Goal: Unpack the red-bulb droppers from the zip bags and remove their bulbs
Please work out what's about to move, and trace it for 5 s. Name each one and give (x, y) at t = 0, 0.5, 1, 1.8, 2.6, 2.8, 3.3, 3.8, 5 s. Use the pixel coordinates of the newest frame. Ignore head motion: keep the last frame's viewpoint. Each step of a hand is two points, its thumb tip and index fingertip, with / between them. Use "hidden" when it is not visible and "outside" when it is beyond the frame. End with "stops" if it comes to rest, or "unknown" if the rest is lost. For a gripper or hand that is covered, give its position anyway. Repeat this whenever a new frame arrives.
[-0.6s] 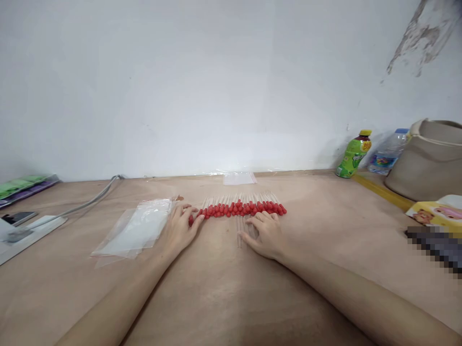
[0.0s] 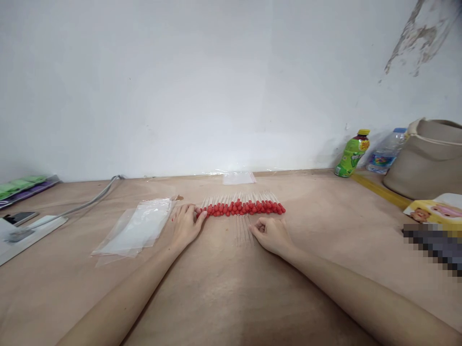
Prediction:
red rubber bulb: (199, 211) (201, 211) (235, 242) hidden (239, 244) (239, 245) (218, 232) (176, 203) hidden
clear glass dropper tube: (206, 202) (212, 197) (249, 241) (245, 240) (246, 244) (247, 244) (256, 221) (254, 222) hidden
left hand: (205, 212)/(200, 214) (197, 215)/(197, 213) (229, 244)/(228, 246) (241, 244)/(246, 235) (238, 247)/(244, 244) (238, 247)/(244, 244) (217, 230)/(222, 228) (178, 206)/(174, 202) (198, 214)/(193, 217)
right hand: (253, 225)/(257, 234) (260, 225)/(261, 212) (252, 246)/(246, 236) (250, 245)/(241, 238) (253, 247)/(246, 243) (256, 247)/(247, 243) (267, 226)/(259, 222) (261, 225)/(257, 226) (256, 236)/(252, 227)

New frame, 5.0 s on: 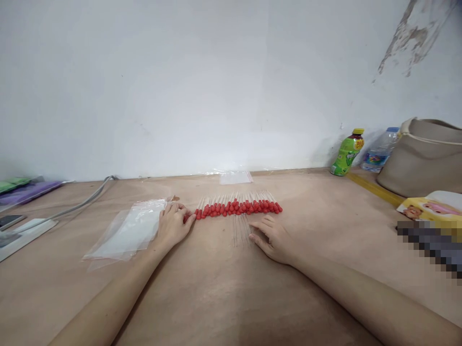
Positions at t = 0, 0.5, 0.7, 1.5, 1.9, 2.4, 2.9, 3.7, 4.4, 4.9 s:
red rubber bulb: (196, 213) (227, 226) (236, 238) (237, 242) (237, 243) (237, 245) (236, 246) (220, 233) (172, 208) hidden
clear glass dropper tube: (201, 203) (241, 214) (249, 234) (243, 240) (243, 241) (242, 244) (245, 246) (254, 225) (250, 226) hidden
left hand: (195, 215)/(189, 218) (219, 229)/(220, 227) (230, 240)/(232, 240) (238, 244)/(243, 237) (239, 245)/(245, 236) (239, 247)/(244, 244) (238, 250)/(242, 246) (219, 231)/(223, 229) (178, 211)/(172, 210) (199, 212)/(196, 213)
right hand: (253, 236)/(249, 227) (257, 230)/(260, 205) (254, 242)/(248, 225) (248, 243)/(243, 238) (248, 246)/(240, 238) (250, 248)/(243, 245) (253, 249)/(245, 245) (264, 229)/(255, 222) (253, 231)/(250, 227) (251, 235)/(249, 223)

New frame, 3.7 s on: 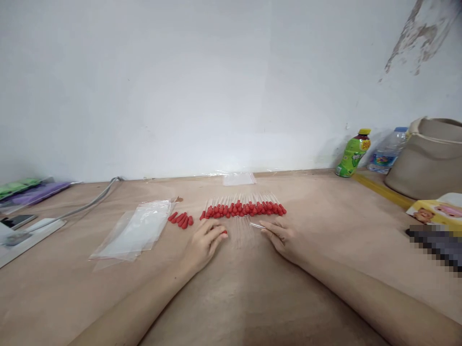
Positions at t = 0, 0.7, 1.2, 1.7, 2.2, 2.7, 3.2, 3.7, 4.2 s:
red rubber bulb: (224, 235) (176, 210) hidden hidden hidden hidden hidden hidden hidden
red rubber bulb: (203, 215) (203, 215) (203, 217) (200, 210) (236, 238) (239, 241) (240, 244) (240, 246) (241, 249)
clear glass dropper tube: hidden (207, 204) (207, 204) (205, 199) (252, 237) (250, 240) (248, 243) (246, 246) (248, 248)
left hand: (222, 233)/(226, 231) (181, 212)/(176, 211) (202, 214)/(199, 214) (197, 213)/(195, 215) (230, 238)/(229, 238) (243, 247)/(243, 234) (244, 246)/(247, 242) (243, 249)/(248, 244) (241, 251)/(245, 249)
right hand: (267, 231)/(259, 224) (256, 233)/(253, 229) (254, 237)/(253, 225) (261, 232)/(252, 224) (259, 239)/(256, 217) (255, 243)/(251, 239) (253, 247)/(245, 241) (254, 249)/(246, 247) (259, 250)/(247, 246)

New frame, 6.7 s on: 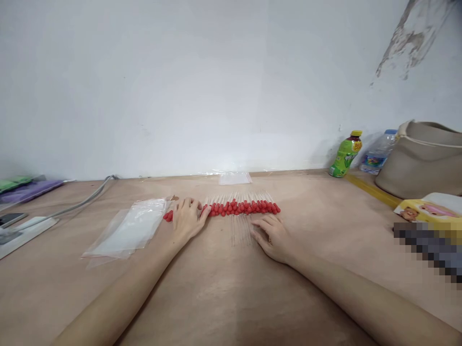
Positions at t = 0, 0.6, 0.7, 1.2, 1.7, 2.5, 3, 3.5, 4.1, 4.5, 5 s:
red rubber bulb: (204, 211) (201, 205) (203, 210) (226, 239) (225, 243) hidden hidden (228, 249) (204, 221) (195, 217) (174, 203)
clear glass dropper tube: hidden (207, 195) (212, 201) (243, 240) (241, 242) (238, 248) (237, 249) (238, 249) (253, 222) (250, 228) hidden
left hand: (209, 208)/(201, 211) (199, 208)/(197, 212) (201, 216)/(201, 218) (219, 240)/(219, 241) (228, 247)/(231, 236) (233, 251)/(237, 248) (231, 251)/(238, 250) (224, 249)/(231, 248) (202, 226)/(209, 215) (198, 220)/(196, 214) (175, 206)/(168, 204)
right hand: (254, 232)/(251, 226) (257, 230)/(249, 221) (260, 226)/(253, 216) (251, 244)/(244, 232) (247, 244)/(238, 240) (246, 251)/(234, 248) (248, 252)/(238, 247) (255, 248)/(243, 245) (259, 225)/(253, 219) (253, 229)/(250, 225) (277, 224)/(275, 216)

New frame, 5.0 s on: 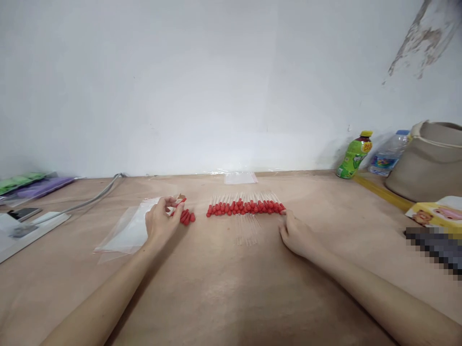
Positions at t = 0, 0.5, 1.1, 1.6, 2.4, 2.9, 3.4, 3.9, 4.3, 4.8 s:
red rubber bulb: hidden hidden hidden hidden (207, 204) (210, 210) (213, 213) (226, 221) (229, 223) (242, 239)
clear glass dropper tube: hidden hidden hidden hidden (211, 196) (217, 199) (225, 202) (243, 210) (247, 216) (252, 239)
left hand: (182, 204)/(175, 202) (190, 213)/(186, 214) (199, 218)/(197, 217) (213, 212)/(213, 209) (206, 209)/(206, 207) (208, 216)/(210, 214) (213, 219)/(215, 216) (220, 229)/(224, 223) (221, 231)/(226, 226) (231, 245)/(240, 236)
right hand: (284, 224)/(281, 216) (262, 220)/(259, 219) (264, 225)/(260, 219) (264, 247)/(259, 219) (260, 248)/(258, 216) (261, 245)/(256, 217) (262, 239)/(258, 216) (264, 231)/(262, 215) (272, 216)/(266, 210) (256, 241)/(252, 240)

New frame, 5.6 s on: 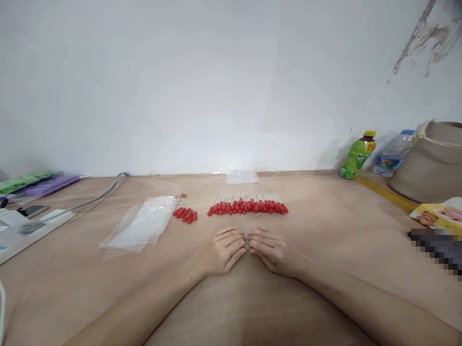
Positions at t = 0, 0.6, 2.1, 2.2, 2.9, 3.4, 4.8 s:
red rubber bulb: (242, 244) (241, 249) (179, 203) hidden hidden hidden hidden
clear glass dropper tube: (247, 247) (248, 249) (264, 226) hidden hidden hidden hidden
red-bulb glass dropper: (212, 209) (212, 209) (212, 209) (212, 209) (209, 206) (236, 228) (250, 242)
left hand: (243, 251)/(249, 248) (242, 251)/(246, 250) (188, 203)/(185, 206) (194, 205)/(192, 208) (207, 212)/(204, 212) (228, 233)/(230, 231) (247, 244)/(250, 239)
right hand: (255, 250)/(246, 250) (259, 252)/(250, 248) (270, 224)/(265, 223) (269, 224)/(264, 224) (269, 222)/(265, 221) (261, 233)/(257, 212) (255, 243)/(249, 239)

